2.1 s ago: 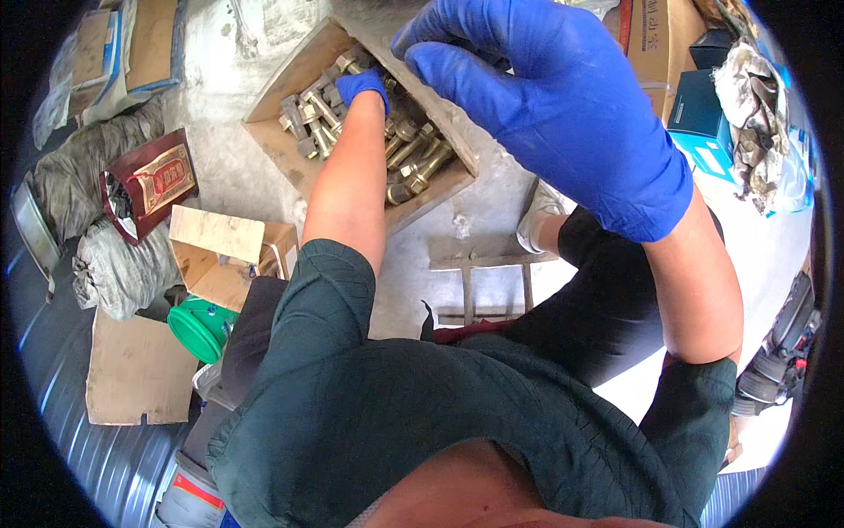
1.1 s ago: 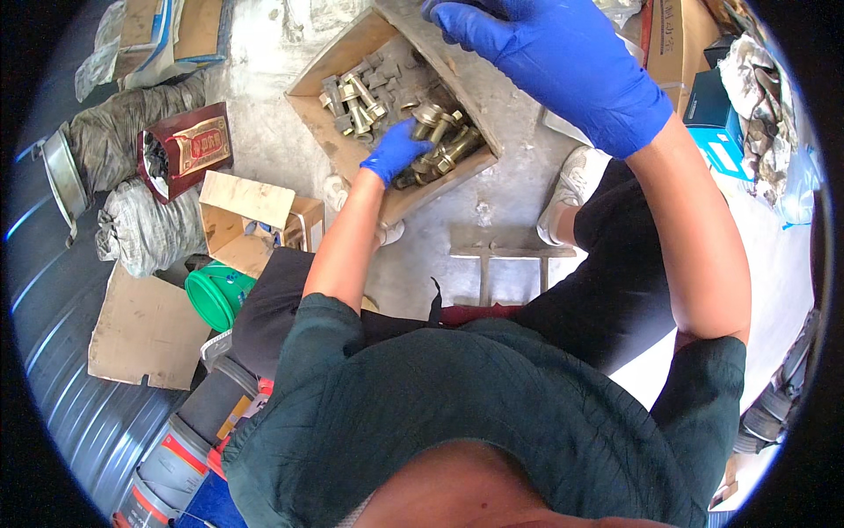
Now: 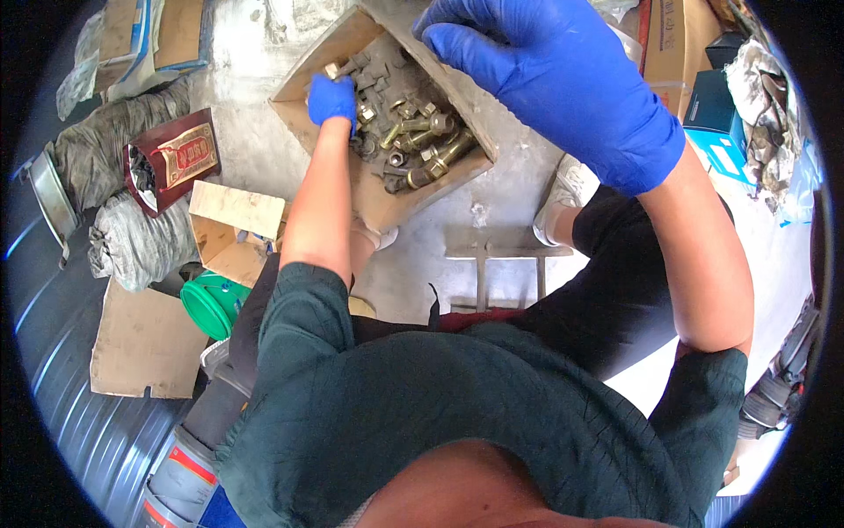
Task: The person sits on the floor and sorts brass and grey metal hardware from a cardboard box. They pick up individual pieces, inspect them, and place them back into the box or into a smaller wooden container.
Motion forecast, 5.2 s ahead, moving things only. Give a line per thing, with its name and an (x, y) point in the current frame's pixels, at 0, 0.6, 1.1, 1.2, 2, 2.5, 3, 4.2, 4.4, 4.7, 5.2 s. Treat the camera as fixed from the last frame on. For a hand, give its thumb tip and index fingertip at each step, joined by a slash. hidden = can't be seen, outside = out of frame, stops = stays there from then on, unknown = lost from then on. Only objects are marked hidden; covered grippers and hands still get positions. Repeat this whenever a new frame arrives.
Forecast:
brass bolt with nut: (336, 84) (352, 76) (353, 89) (374, 102) (420, 123) (420, 123) (420, 123) (420, 123) hidden hidden hidden
brass bolt with nut: hidden (323, 124) (323, 124) (323, 124) (323, 124) (320, 114) (319, 114) (359, 116) (403, 137) (440, 146) (439, 149)
left hand: (346, 84)/(326, 84) (359, 92)/(336, 77) (361, 105)/(346, 86) (378, 118)/(366, 89) (395, 126)/(381, 123) (337, 109)/(327, 108) (348, 84)/(351, 75) (368, 128)/(351, 115) (413, 148)/(401, 118) (449, 150)/(436, 116) (454, 147)/(436, 117)
right hand: (442, 28)/(452, 33) (442, 33)/(451, 36) (433, 37)/(445, 41) (440, 37)/(450, 41) (444, 35)/(451, 38) (439, 28)/(451, 37) (440, 36)/(448, 42) (434, 41)/(443, 40) (437, 37)/(446, 37) (431, 45)/(435, 45) (426, 50)/(433, 50)

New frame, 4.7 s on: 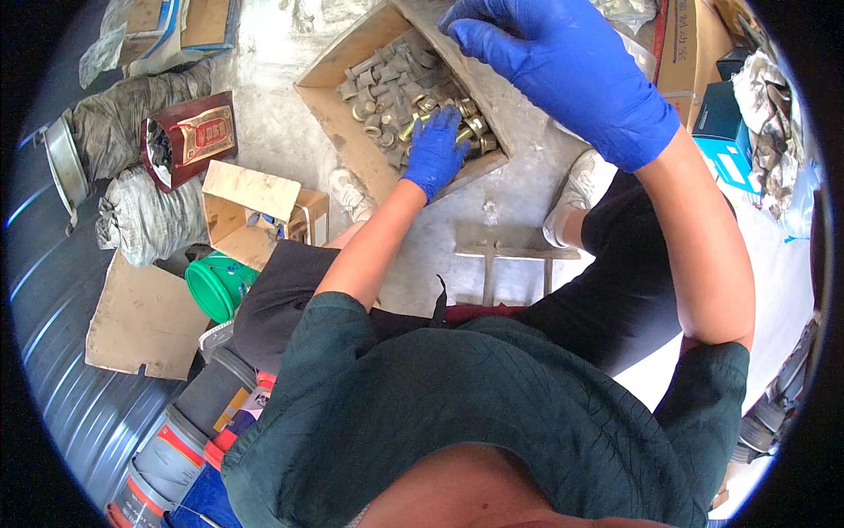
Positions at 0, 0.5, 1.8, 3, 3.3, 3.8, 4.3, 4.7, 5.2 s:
grey bolt with nut: hidden hidden hidden (370, 101) (364, 89) (381, 103) (390, 102) stops
left hand: (467, 146)/(456, 111) (472, 142)/(456, 112) (405, 88)/(385, 88) (414, 144)/(340, 82) (346, 124)/(319, 62) (305, 99)/(335, 109) (339, 114)/(342, 95) (343, 114)/(343, 94) (325, 125)/(333, 92)
right hand: (467, 28)/(470, 31) (461, 34)/(466, 37) (471, 38)/(469, 22) (390, 133)/(383, 99) (405, 114)/(391, 66) (413, 130)/(426, 93) (422, 134)/(427, 90) (424, 126)/(430, 84) (426, 124)/(435, 86)

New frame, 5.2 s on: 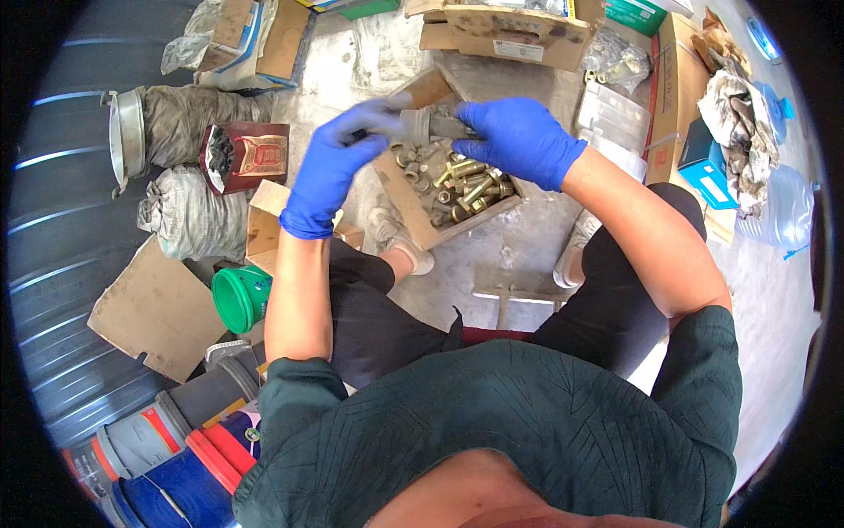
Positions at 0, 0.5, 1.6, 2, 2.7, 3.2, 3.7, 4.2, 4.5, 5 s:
grey bolt with nut: (438, 125) (439, 120) (440, 122) (439, 126) (438, 119) (446, 118) (444, 99) (441, 99) (442, 105) (441, 136)
left hand: (396, 130)/(403, 113) (373, 111)/(383, 87) (417, 140)/(407, 95) (423, 144)/(406, 95) (431, 135)/(406, 106) (418, 129)/(408, 117) (411, 105)/(415, 80) (420, 109)/(411, 55) (434, 114)/(410, 77) (389, 98)/(407, 83)
right hand: (459, 147)/(467, 123) (459, 141)/(467, 117) (451, 144)/(448, 113) (440, 151)/(427, 124) (443, 147)/(439, 120) (454, 139)/(453, 115) (449, 123)/(447, 95) (451, 118)/(449, 95) (447, 128)/(443, 102) (439, 117)/(422, 144)

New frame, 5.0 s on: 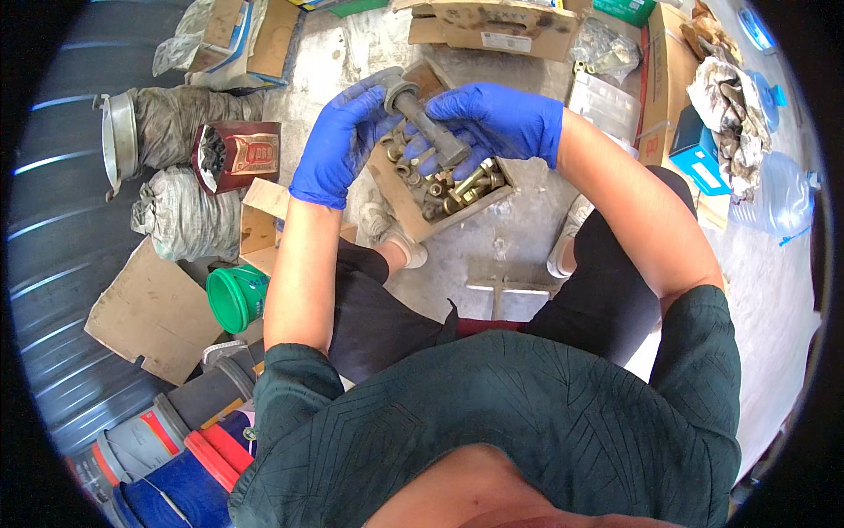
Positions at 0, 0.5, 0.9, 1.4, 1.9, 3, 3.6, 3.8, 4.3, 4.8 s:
grey bolt with nut: (427, 125) (421, 119) (415, 88) (411, 77) (409, 93) (410, 109) (408, 114) (409, 113) (467, 67) (480, 50)
left hand: (374, 90)/(393, 75) (381, 90)/(403, 83) (369, 80)/(375, 69) (356, 75)/(379, 68) (358, 78)/(370, 59) (391, 126)/(389, 78) (393, 126)/(402, 72) (391, 125)/(399, 76) (470, 167)/(455, 160) (474, 173)/(457, 172)
right hand: (424, 106)/(408, 134) (418, 101)/(406, 128) (421, 110)/(428, 114) (431, 103)/(430, 100) (423, 113)/(422, 121) (427, 134)/(406, 115) (432, 141)/(405, 120) (430, 141)/(407, 123) (452, 42)/(434, 41) (463, 27)/(448, 26)

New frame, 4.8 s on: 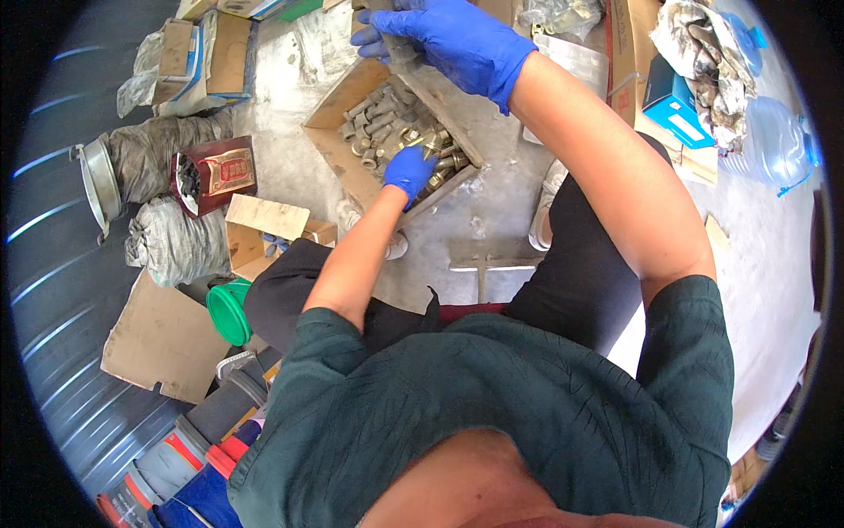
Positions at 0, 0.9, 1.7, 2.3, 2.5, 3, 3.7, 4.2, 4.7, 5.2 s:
brass bolt with nut: (425, 154) (235, 149) (262, 145) (280, 116) (273, 126) (300, 125) (297, 145) (309, 145) (307, 143) (328, 132)
grey bolt with nut: (396, 37) (405, 49) (381, 64) (334, 77) (359, 77) (348, 97) (373, 132) (381, 135) (383, 129) (388, 125)
left hand: (438, 156)/(423, 157) (231, 127)/(252, 116) (267, 120)/(285, 112) (312, 121)/(311, 98) (272, 117)/(297, 94) (307, 118)/(324, 99) (283, 135)/(284, 106) (304, 150)/(305, 125) (283, 143)/(285, 118) (282, 134)/(281, 104)
right hand: (369, 18)/(360, 20) (385, 35)/(375, 39) (368, 63)/(360, 68) (339, 104)/(328, 85) (340, 99)/(336, 98) (328, 144)/(323, 130) (347, 168)/(340, 141) (362, 162)/(353, 133) (363, 156)/(354, 127) (366, 153)/(357, 123)

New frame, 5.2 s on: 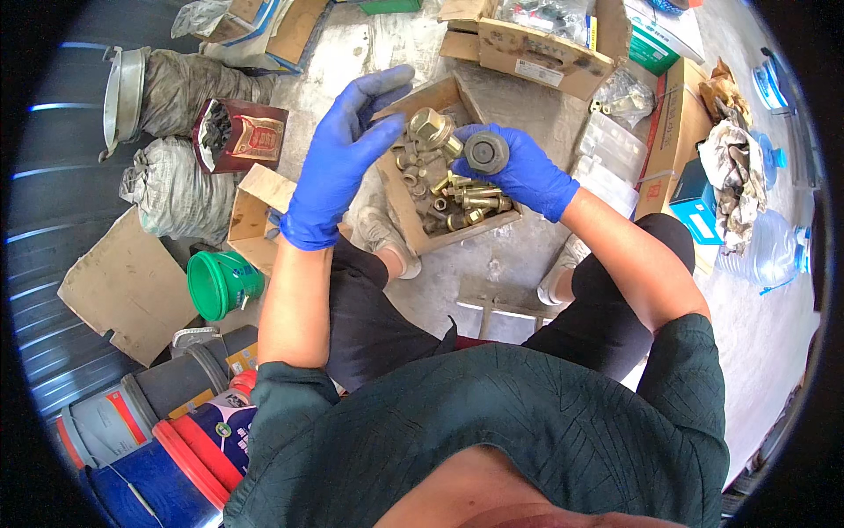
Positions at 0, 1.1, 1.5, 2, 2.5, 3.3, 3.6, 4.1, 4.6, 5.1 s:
brass bolt with nut: (443, 139) (449, 130) (453, 130) (458, 132) (460, 135) (437, 149) stops
grey bolt with nut: (485, 153) (495, 149) (501, 150) (508, 150) (498, 134) (478, 140) (478, 143) (472, 149) (471, 151) (476, 146)
left hand: (410, 121)/(416, 92) (446, 135)/(439, 99) (448, 130)/(448, 97) (451, 128)/(461, 93) (436, 117)/(459, 111) (410, 118)/(432, 111) (412, 118)/(432, 112) stops
right hand: (457, 171)/(453, 140) (460, 168)/(452, 138) (461, 170)/(452, 140) (461, 176)/(449, 146) (461, 158)/(454, 139) (466, 149)/(454, 144) (469, 144)/(453, 142) stops

